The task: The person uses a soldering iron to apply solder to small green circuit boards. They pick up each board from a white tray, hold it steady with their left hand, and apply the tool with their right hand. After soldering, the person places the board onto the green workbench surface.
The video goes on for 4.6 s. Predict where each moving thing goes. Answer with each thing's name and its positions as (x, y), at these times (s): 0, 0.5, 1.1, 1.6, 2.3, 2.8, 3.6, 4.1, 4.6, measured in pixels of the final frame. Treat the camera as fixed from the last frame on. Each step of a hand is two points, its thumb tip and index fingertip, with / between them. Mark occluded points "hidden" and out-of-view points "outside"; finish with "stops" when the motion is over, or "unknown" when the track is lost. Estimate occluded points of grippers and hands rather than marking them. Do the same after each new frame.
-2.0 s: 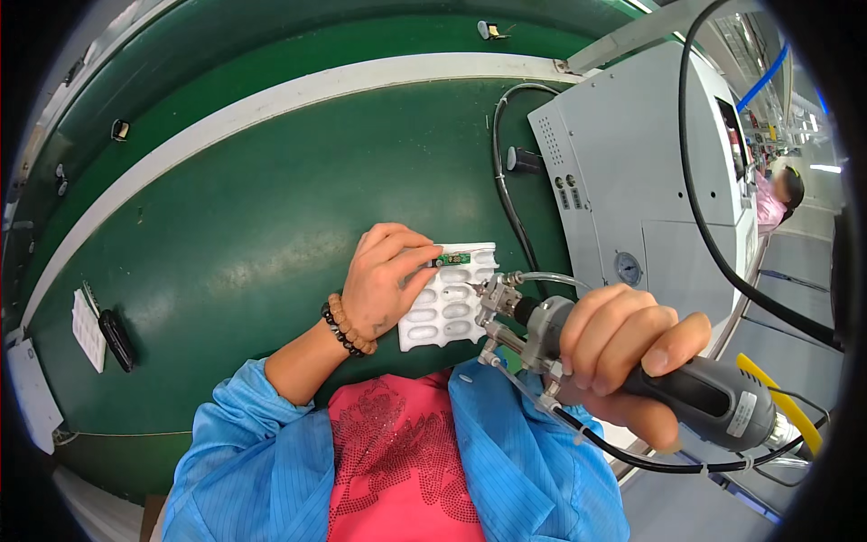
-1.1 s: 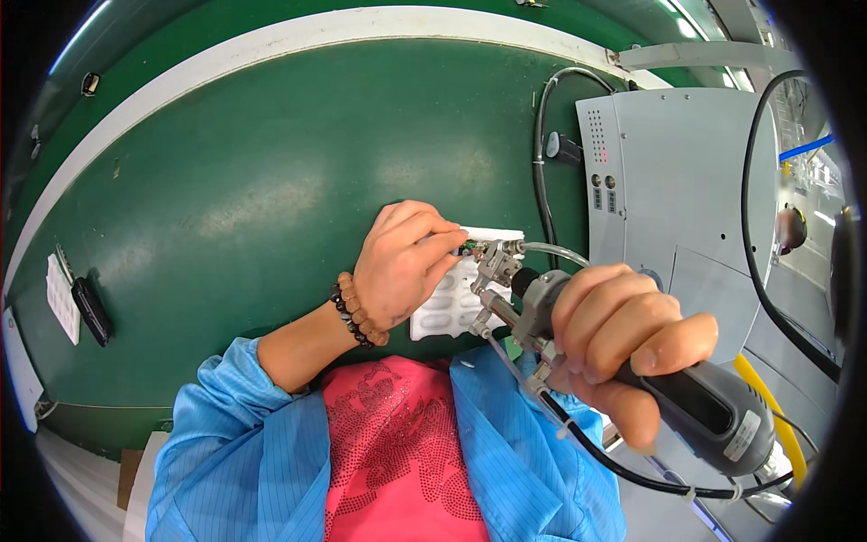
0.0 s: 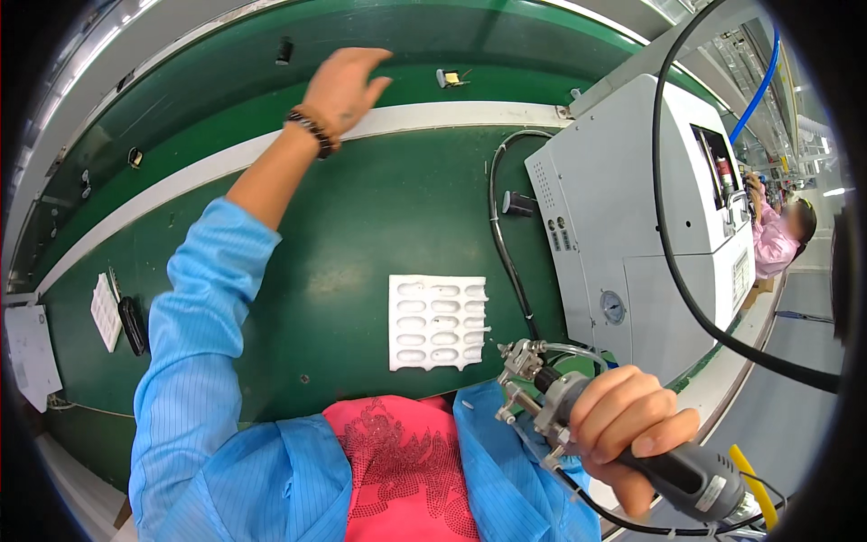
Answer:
gray handheld electric tool: (630, 440) (633, 416) (621, 419) (549, 337) (518, 289) (510, 262) (657, 413) (676, 385) (662, 408)
small green circuit board assembly: (450, 79) (437, 60) (437, 284) (442, 291) (436, 289) (438, 292) (340, 91) (242, 56) (242, 56)
small green circuit board assembly: hidden (548, 91) (548, 91) (548, 91) (548, 91) (548, 91) (548, 91) (508, 89) (465, 136)
left hand: (385, 78)/(385, 51) (427, 68)/(428, 55) (418, 295)/(422, 275) (416, 301)/(422, 279) (413, 294)/(422, 274) (414, 299)/(421, 277) (359, 94)/(356, 72) (506, 96)/(505, 87) (459, 133)/(460, 124)
right hand: (620, 522)/(642, 445) (625, 507)/(646, 429) (619, 508)/(639, 422) (565, 447)/(560, 329) (541, 400)/(531, 279) (509, 348)/(524, 260) (656, 487)/(663, 411) (673, 480)/(685, 402) (663, 477)/(671, 409)

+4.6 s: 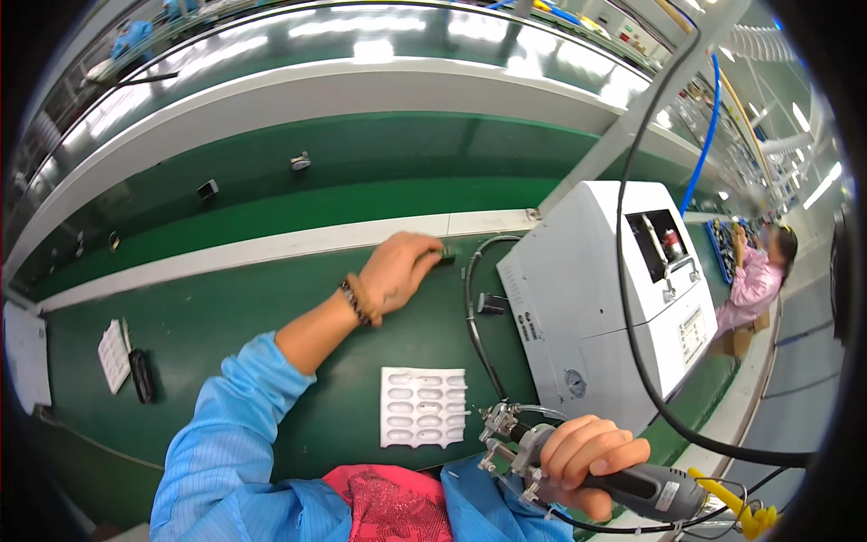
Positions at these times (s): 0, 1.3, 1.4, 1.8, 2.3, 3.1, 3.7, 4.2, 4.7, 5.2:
gray handheld electric tool: (593, 467) (502, 418) (490, 409) (466, 398) (453, 390) (570, 475) (577, 476) (571, 479) (560, 476) (554, 478)
small green circuit board assembly: (442, 257) (415, 381) (411, 380) (404, 380) (402, 380) (235, 188) stops
left hand: (436, 256)/(437, 247) (406, 393)/(409, 365) (406, 393)/(407, 362) (407, 394)/(405, 364) (407, 395)/(405, 368) (349, 428)/(363, 421) outside outside outside outside
right hand: (598, 520)/(605, 467) (510, 487)/(513, 413) (497, 479)/(500, 404) (470, 468)/(474, 394) (441, 446)/(457, 383) (587, 516)/(590, 465) (580, 505)/(580, 455) (578, 508)/(576, 458) (574, 510)/(570, 458) (573, 513)/(573, 459)

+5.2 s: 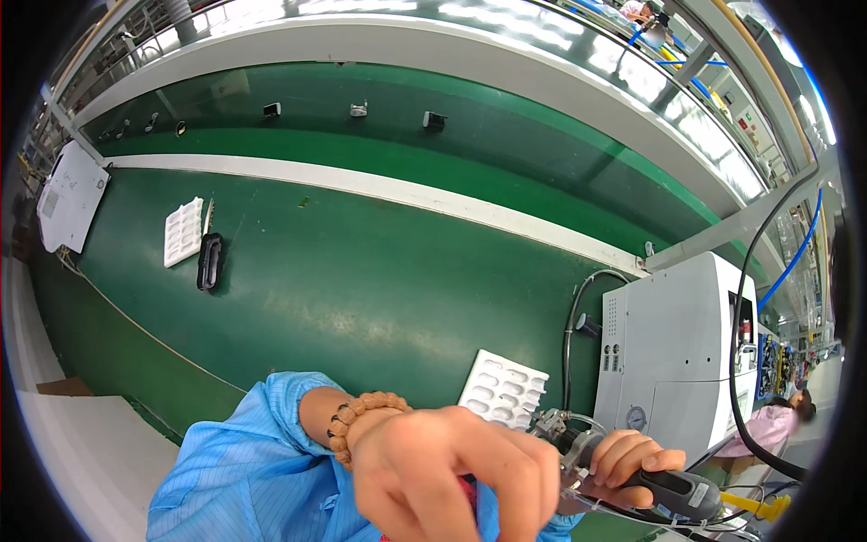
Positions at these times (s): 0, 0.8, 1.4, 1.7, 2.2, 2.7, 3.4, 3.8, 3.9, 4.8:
gray handheld electric tool: (637, 477) (638, 477) (636, 480) (636, 482) (645, 479) (646, 472) (655, 463) (662, 462) (666, 467) (637, 469)
small green circuit board assembly: (649, 249) (649, 249) (649, 249) (649, 249) (649, 249) (649, 249) (649, 249) (617, 229) (631, 234) (534, 371)
left hand: outside (502, 333)/(511, 334) (504, 341)/(512, 337) (504, 340)/(509, 339) (491, 330)/(495, 327) (484, 345)/(482, 340) (546, 210)/(549, 204) (599, 238)/(607, 226) (610, 233)/(616, 221) (500, 377)/(511, 362)
right hand: (643, 511)/(654, 464) (644, 518)/(652, 473) (641, 517)/(649, 476) (641, 520)/(650, 476) outside/(667, 481) (652, 537)/(671, 467) (655, 521)/(670, 475) (662, 523)/(678, 474) (665, 525)/(682, 477) (629, 533)/(654, 471)

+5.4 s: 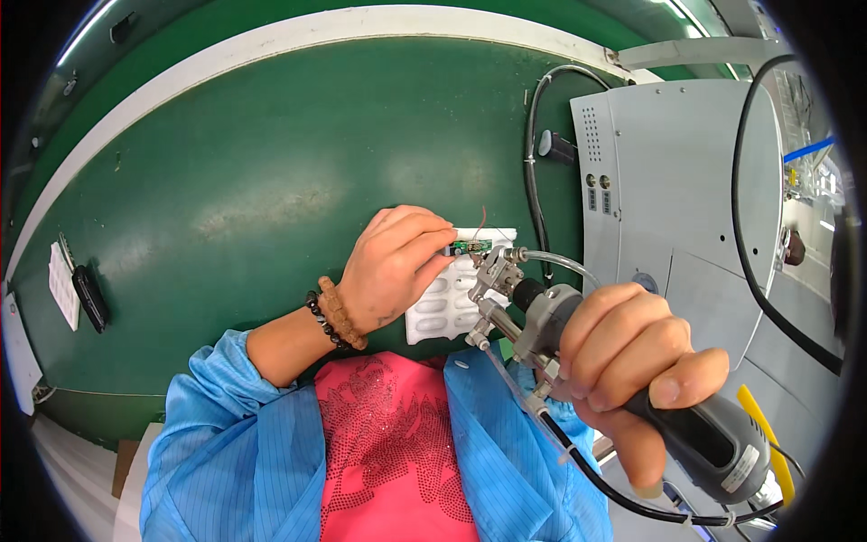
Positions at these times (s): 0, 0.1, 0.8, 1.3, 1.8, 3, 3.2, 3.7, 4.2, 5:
gray handheld electric tool: (634, 373) (627, 359) (616, 347) (675, 401) (665, 464) (652, 457) (650, 456) (644, 456) (653, 458) (647, 453)
small green circuit board assembly: (470, 248) (465, 245) (462, 248) (473, 252) outside (89, 71) stops
left hand: (443, 263)/(453, 235) (443, 262)/(454, 235) (442, 260)/(456, 233) (448, 266)/(457, 240) (367, 50)/(339, 9) outside outside outside (391, 337)/(409, 320) (398, 317)/(404, 307)
right hand: (625, 502)/(663, 399) (622, 497)/(659, 380) (603, 490)/(643, 371) (664, 518)/(705, 417) (656, 538)/(691, 476) unknown

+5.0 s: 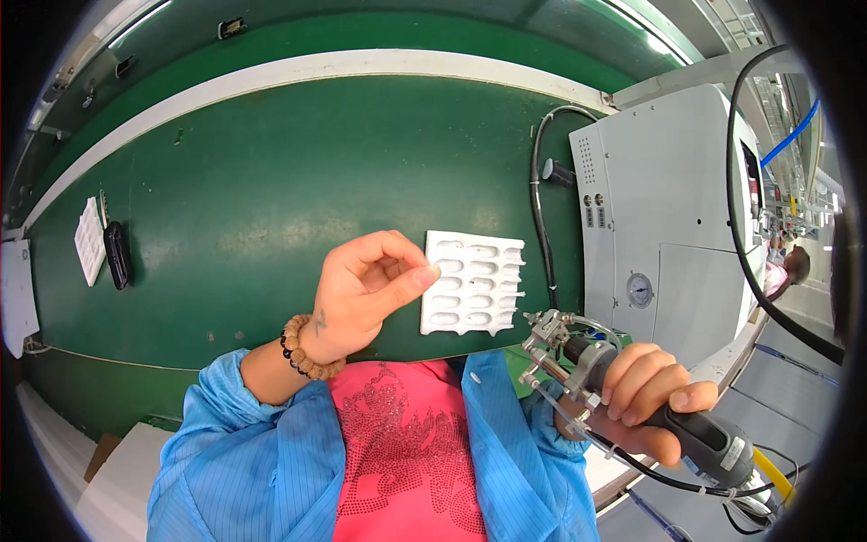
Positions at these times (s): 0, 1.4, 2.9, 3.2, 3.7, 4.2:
gray handheld electric tool: (650, 400) (651, 395) (611, 394) (602, 400) (613, 427) (601, 397)
left hand: (424, 279)/(429, 270) (406, 217)/(404, 210) (442, 280)/(441, 276) (431, 277)/(433, 273) (435, 260)/(432, 254) (433, 260)/(433, 254)
right hand: (661, 480)/(678, 405) (659, 472)/(675, 398) (603, 448)/(626, 371) (603, 464)/(621, 389) (607, 486)/(629, 412) (582, 447)/(608, 373)

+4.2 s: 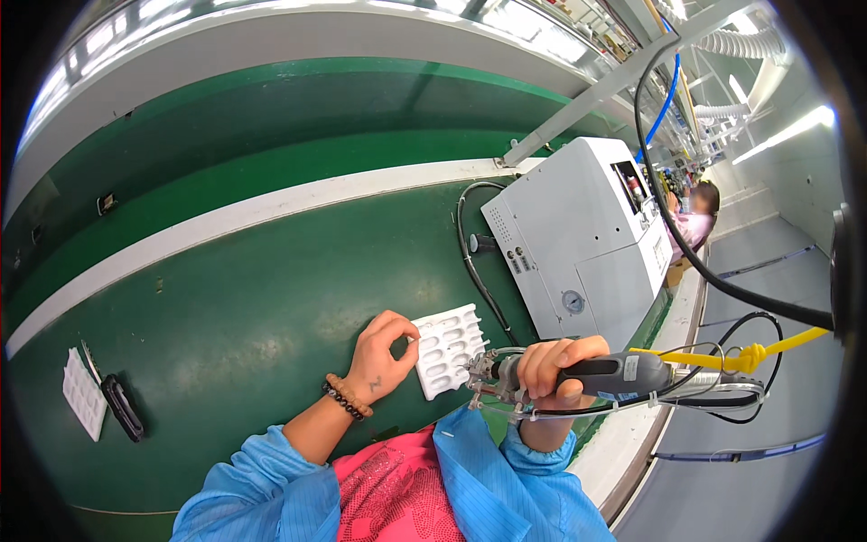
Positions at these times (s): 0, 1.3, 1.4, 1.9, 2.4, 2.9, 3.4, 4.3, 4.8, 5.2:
gray handheld electric tool: (569, 371) (574, 371) (570, 373) (565, 372) (564, 372) (563, 372) (563, 377) (595, 408) (619, 376) (642, 364)
small green circuit board assembly: hidden (505, 169) (505, 169) (505, 169) (505, 169) (505, 169) (505, 169) (505, 169) (505, 169) (484, 145)
left hand: (414, 343)/(413, 339) (417, 338)/(417, 329) (416, 339)/(414, 330) (381, 304)/(391, 308) (392, 317)/(391, 312) (397, 319)/(391, 311) (407, 328)/(408, 322) (434, 358)/(436, 347) (420, 298)/(420, 291) (452, 158)/(459, 143)
right hand: (573, 399)/(567, 359) (574, 392)/(573, 353) (574, 392)/(572, 353) (573, 393)/(569, 354) (569, 390)/(568, 355) (564, 389)/(567, 355) (563, 393)/(567, 360) (583, 417)/(591, 388) (610, 403)/(611, 364) (644, 401)/(638, 370)

